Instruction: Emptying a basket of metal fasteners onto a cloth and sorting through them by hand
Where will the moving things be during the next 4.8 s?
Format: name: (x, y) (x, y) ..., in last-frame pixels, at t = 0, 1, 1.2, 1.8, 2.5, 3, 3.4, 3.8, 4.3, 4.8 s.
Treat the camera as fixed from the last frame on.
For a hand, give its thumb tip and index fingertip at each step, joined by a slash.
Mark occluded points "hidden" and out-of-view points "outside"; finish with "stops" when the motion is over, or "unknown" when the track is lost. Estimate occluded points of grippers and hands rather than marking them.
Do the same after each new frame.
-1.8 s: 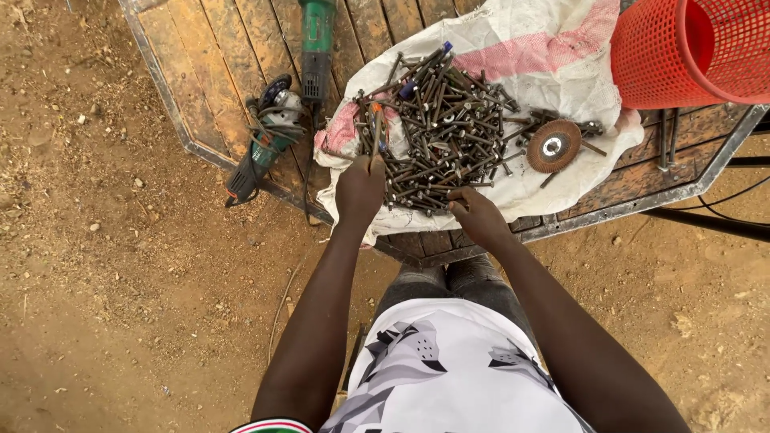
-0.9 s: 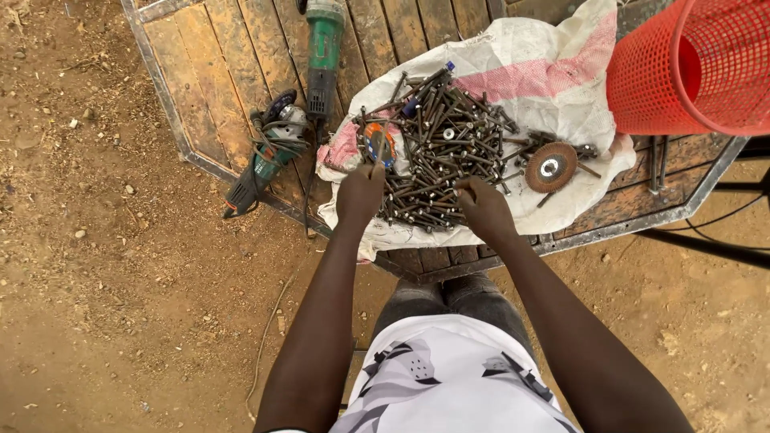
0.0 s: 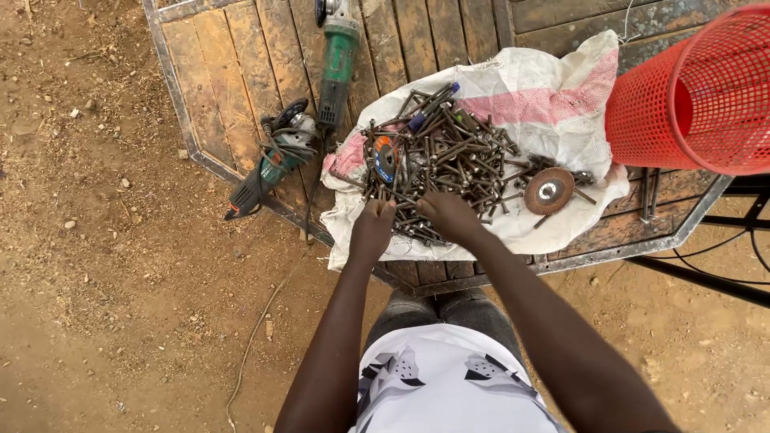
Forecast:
long dark bolt: hidden hidden hidden hidden (458, 246) (506, 257) (560, 252) (575, 250) (563, 243) (545, 221)
left hand: (386, 202)/(390, 207) (405, 189)/(406, 202) (413, 190)/(423, 204) (430, 218)/(424, 225) (449, 221)/(443, 230) (482, 227)/(478, 235) (479, 220)/(494, 216) (459, 180)/(456, 166) (460, 163)/(453, 154) (453, 164)/(445, 157)
right hand: (418, 202)/(425, 217) (429, 234)/(427, 230) (442, 221)/(440, 226) (454, 250)/(457, 245) (472, 255)/(476, 258) (521, 267)/(527, 263) (561, 261)/(560, 256) (577, 255)/(573, 252) (566, 249)/(564, 246) (544, 221)/(540, 220)

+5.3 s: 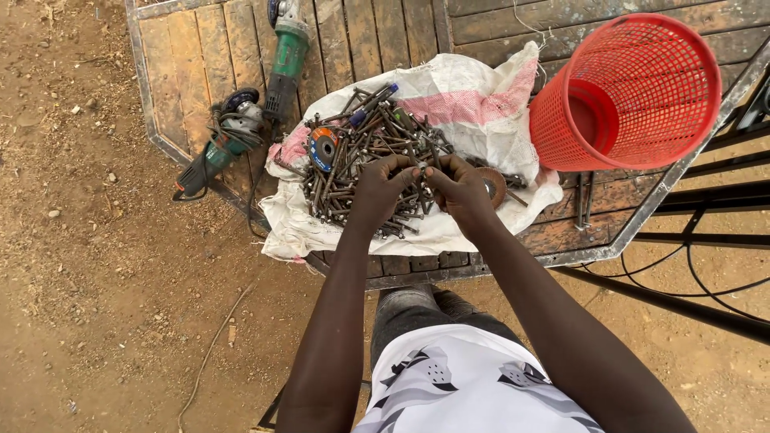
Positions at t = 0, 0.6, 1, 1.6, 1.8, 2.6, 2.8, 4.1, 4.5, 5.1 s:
long dark bolt: (437, 168) (445, 179) (451, 180) (453, 183) (452, 182) (462, 189) (461, 189) (450, 215) (448, 222) (458, 238)
small silver nut: (421, 172) (435, 175) (436, 177) (437, 185) (437, 184) (445, 195) (446, 197) (429, 214) (439, 218) (451, 236)
left hand: (419, 163)/(419, 158) (438, 178)/(441, 164) (433, 181)/(432, 166) (440, 189)/(441, 171) (442, 188)/(442, 170) (452, 198)/(455, 181) (451, 200)/(454, 183) (436, 220)/(435, 207) (442, 223)/(441, 212) (450, 239)/(448, 231)
right hand: (427, 170)/(426, 170) (442, 176)/(437, 180) (442, 176)/(439, 176) (441, 182)/(440, 185) (442, 183)/(441, 185) (451, 196)/(453, 196) (452, 199)/(452, 197) (463, 234)/(459, 231) (464, 234)/(460, 234) (479, 245)/(472, 249)

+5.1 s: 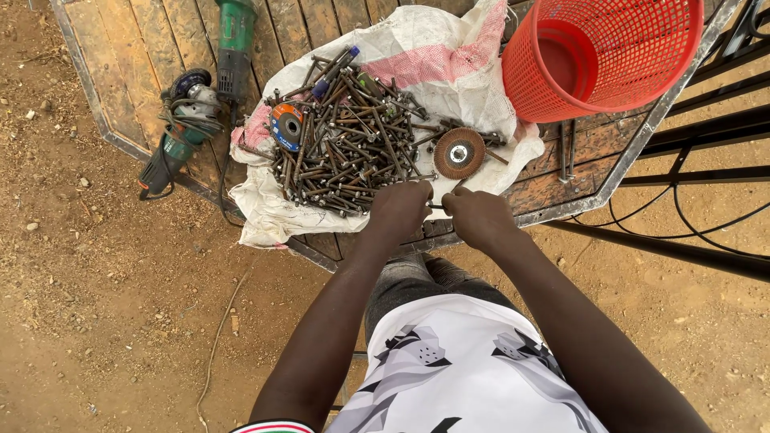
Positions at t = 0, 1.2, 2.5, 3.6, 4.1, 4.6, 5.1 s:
long dark bolt: (436, 206) (438, 181) (412, 205) (429, 210) (434, 191) (504, 183) (601, 138)
left hand: (427, 208)/(425, 200) (437, 165)/(438, 168) (413, 188)/(402, 195) (428, 188)/(411, 200) (430, 176)/(425, 189) (426, 167)/(423, 177) (388, 194)/(383, 201)
right hand: (458, 211)/(451, 215) (442, 185)/(442, 192) outside/(676, 35) outside/(664, 21) (426, 194)/(437, 196) (499, 196)/(498, 208) (591, 160)/(602, 159)

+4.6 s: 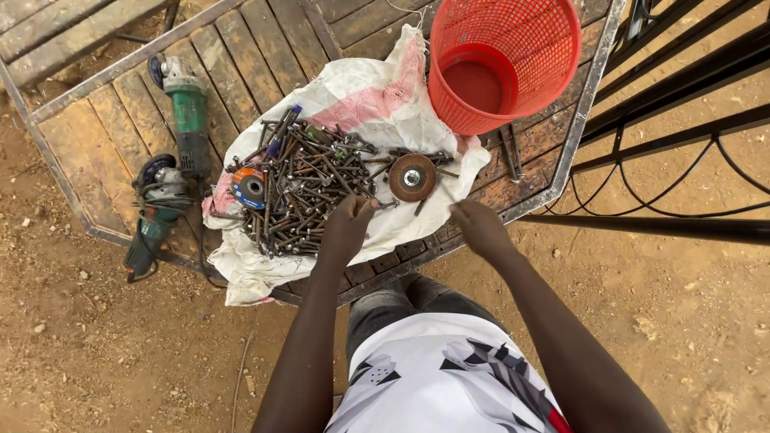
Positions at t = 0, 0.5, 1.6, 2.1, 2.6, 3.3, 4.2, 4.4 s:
brown abrasive disc: (411, 177) (411, 177) (419, 182) (409, 158) stops
long dark bolt: (450, 198) (538, 137) stops
left hand: (373, 201)/(374, 209) (349, 231)/(348, 238) (356, 241)/(360, 248) (351, 255)/(356, 262) (333, 258)/(339, 260) (327, 258)/(330, 258) (351, 240)/(362, 249) (370, 241)/(379, 247)
right hand: (448, 212)/(452, 222) (534, 158)/(545, 155) (429, 179)/(431, 182) (353, 224)/(370, 228) (403, 217)/(406, 217) (371, 241)/(376, 240) (388, 197)/(395, 194) (381, 218)/(384, 222)

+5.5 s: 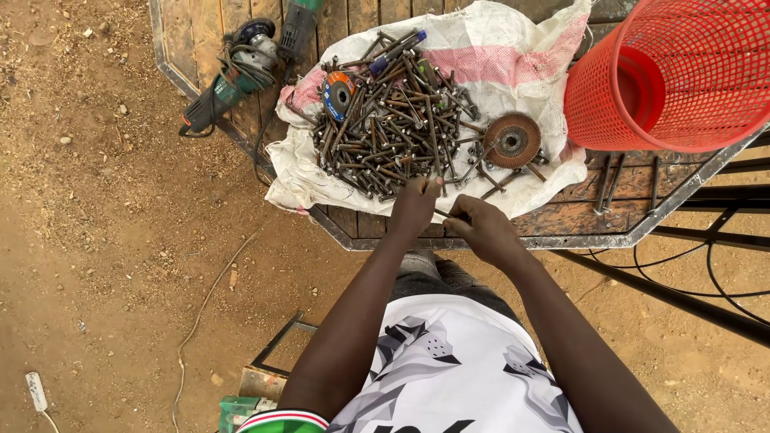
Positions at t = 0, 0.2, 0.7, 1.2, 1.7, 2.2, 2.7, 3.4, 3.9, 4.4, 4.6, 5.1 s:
long dark bolt: (445, 215) (454, 196) (446, 197) (462, 186) (450, 199) (473, 176) (454, 196) (465, 210) (468, 179) (484, 177) (496, 181) (588, 173)
left hand: (435, 175)/(437, 193) (442, 174)/(450, 183) (435, 155)/(449, 172) (444, 165)/(454, 176) (434, 165)/(446, 186) (451, 181)/(463, 183) (445, 163)/(459, 172) (478, 187)/(484, 200) (459, 165)/(471, 163) (486, 185)/(499, 165) (485, 198)/(487, 191) (483, 204)/(487, 203)
right hand: (447, 221)/(452, 221) (457, 207)/(459, 209) (449, 208)/(450, 205) (470, 199)/(470, 195) (455, 211)/(456, 206) (470, 188)/(478, 187) (471, 191)/(464, 174) (508, 154)/(496, 148) (486, 170)/(483, 168) (498, 168)/(502, 169) (513, 162)/(516, 168) (572, 185)/(564, 191)

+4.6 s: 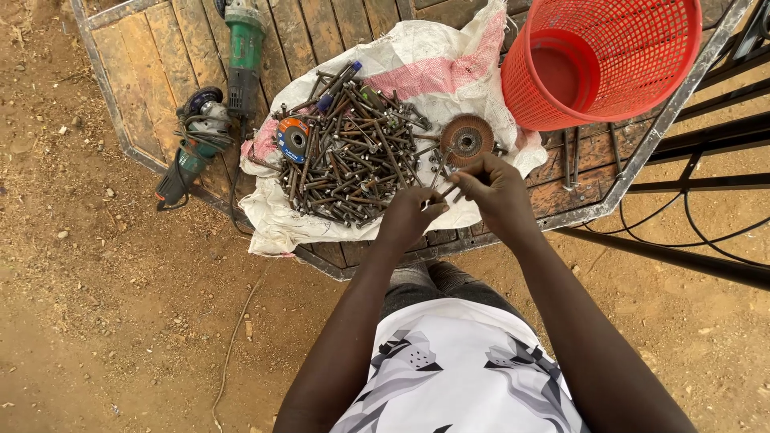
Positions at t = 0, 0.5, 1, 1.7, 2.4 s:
long dark bolt: (446, 192) (538, 159) (608, 151) stops
left hand: (445, 208)/(446, 201) (449, 212)/(454, 210) (415, 198)/(426, 199) (465, 196)/(466, 198) (435, 204)/(434, 211)
right hand: (453, 174)/(459, 177) (526, 174)/(522, 181) (543, 170)/(542, 164) (520, 210)/(522, 200) (524, 208)/(524, 197)

